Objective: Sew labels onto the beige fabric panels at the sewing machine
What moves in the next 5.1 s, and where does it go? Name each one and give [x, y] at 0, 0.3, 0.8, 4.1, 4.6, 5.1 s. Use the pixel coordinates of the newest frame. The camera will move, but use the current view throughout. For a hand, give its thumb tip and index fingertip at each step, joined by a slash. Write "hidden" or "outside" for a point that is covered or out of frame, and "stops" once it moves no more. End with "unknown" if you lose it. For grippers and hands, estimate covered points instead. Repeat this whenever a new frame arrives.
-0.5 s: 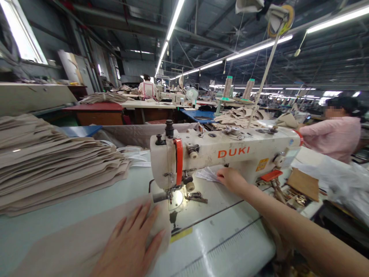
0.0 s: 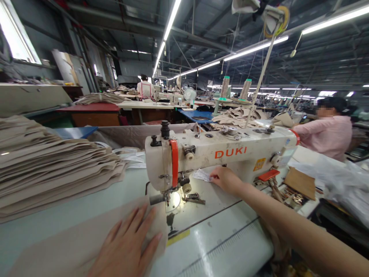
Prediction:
beige fabric panel with zipper: [86, 248] [88, 246] [90, 242] outside outside outside
small white label: hidden hidden hidden [153, 242] [148, 235] [154, 224]
left hand: [153, 235]/[153, 211] [154, 236]/[154, 212] [153, 236]/[154, 212] [148, 244]/[139, 244] [131, 255]/[144, 225] [146, 232]/[156, 230]
right hand: [213, 180]/[210, 180] [212, 180]/[211, 182] [212, 179]/[212, 182] [153, 257]/[165, 251] unknown

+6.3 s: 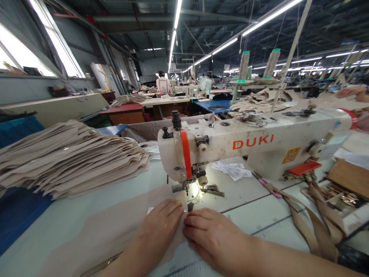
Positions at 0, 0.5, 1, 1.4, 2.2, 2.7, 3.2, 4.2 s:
beige fabric panel with zipper: [112, 241] [112, 240] [115, 238] [117, 230] [114, 239] [121, 229] [124, 226] [122, 220]
small white label: [168, 209] [168, 210] [167, 209] [169, 199] [162, 211] [170, 200] [171, 199] [171, 193]
left hand: [171, 214]/[184, 211] [170, 216]/[184, 212] [171, 216]/[184, 209] [174, 206]/[186, 200] [172, 217]/[182, 208] [178, 205]/[188, 197] [178, 204]/[187, 197] [180, 197]/[187, 190]
right hand: [189, 246]/[183, 240] [189, 219]/[188, 217] [190, 217]/[186, 214] [189, 207]/[188, 206] [189, 208]/[188, 210] [192, 204]/[193, 205] [194, 204]/[191, 203] [194, 205]/[193, 206]

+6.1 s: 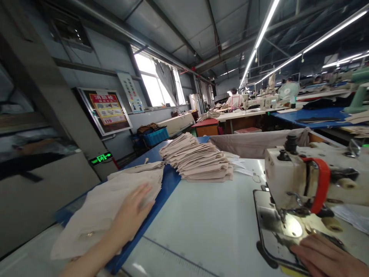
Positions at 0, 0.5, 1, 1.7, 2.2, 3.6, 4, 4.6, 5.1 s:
beige fabric panel with zipper: [101, 212] [96, 220] [98, 222] [221, 242] [232, 221] [243, 237] [232, 229] [235, 225] [233, 222]
small white label: hidden hidden hidden hidden outside [279, 232] [261, 228] [262, 226] [260, 225]
left hand: [155, 199]/[152, 188] [139, 226]/[139, 222] [125, 208]/[132, 201] [248, 240]/[247, 215] [265, 241]/[264, 216] [275, 231]/[278, 235] [268, 231]/[280, 242] [267, 233]/[282, 242] [264, 234]/[281, 240]

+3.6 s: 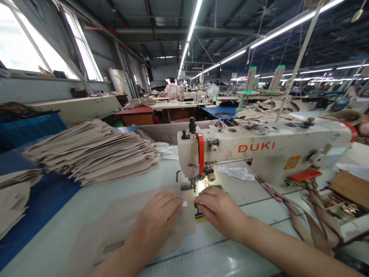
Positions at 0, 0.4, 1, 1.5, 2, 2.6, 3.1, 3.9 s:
beige fabric panel with zipper: [130, 231] [130, 227] [134, 222] [133, 221] [132, 223] [134, 223] [138, 216] [142, 205]
small white label: [183, 204] [175, 207] [177, 204] [176, 204] [177, 204] [185, 200] [188, 192] [180, 191]
left hand: [179, 204]/[184, 206] [180, 207]/[189, 210] [180, 208]/[191, 209] [178, 211]/[191, 208] [180, 213]/[190, 209] [184, 200]/[192, 191] [187, 192]/[192, 186] [190, 200]/[196, 192]
right hand: [198, 208]/[193, 210] [195, 236]/[189, 232] [198, 236]/[194, 237] [198, 236]/[193, 237] [195, 213]/[194, 211] [197, 209]/[196, 210] [198, 201]/[197, 200] [199, 199]/[197, 199]

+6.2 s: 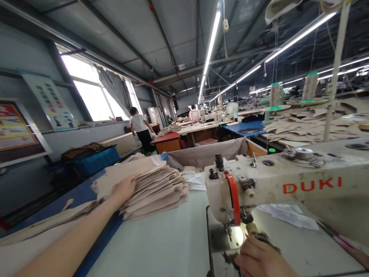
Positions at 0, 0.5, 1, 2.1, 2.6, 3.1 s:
beige fabric panel with zipper: [35, 250] [35, 250] [35, 250] outside outside outside
left hand: [147, 169]/[147, 167] [72, 234]/[75, 222] outside outside unknown
right hand: [241, 261]/[242, 274] [246, 275]/outside outside/[240, 271] outside outside outside

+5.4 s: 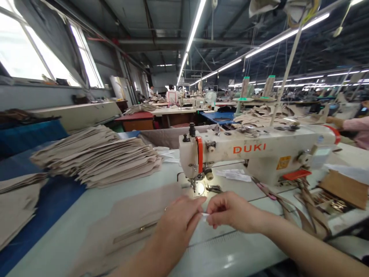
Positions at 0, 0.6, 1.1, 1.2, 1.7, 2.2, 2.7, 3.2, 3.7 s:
beige fabric panel with zipper: [138, 223] [139, 220] [139, 217] [139, 217] [143, 213] [143, 213] [140, 215] [142, 214] [147, 205]
small white label: [203, 217] [177, 203] [179, 202] [179, 202] [181, 201] [179, 202] [178, 202] [178, 200] [181, 195]
left hand: [200, 211]/[207, 203] [184, 201]/[188, 208] [185, 203]/[190, 207] [185, 204]/[190, 207] [185, 203]/[193, 206] [182, 205]/[191, 206] [185, 207]/[191, 205] [188, 208]/[193, 201] [192, 203]/[195, 196]

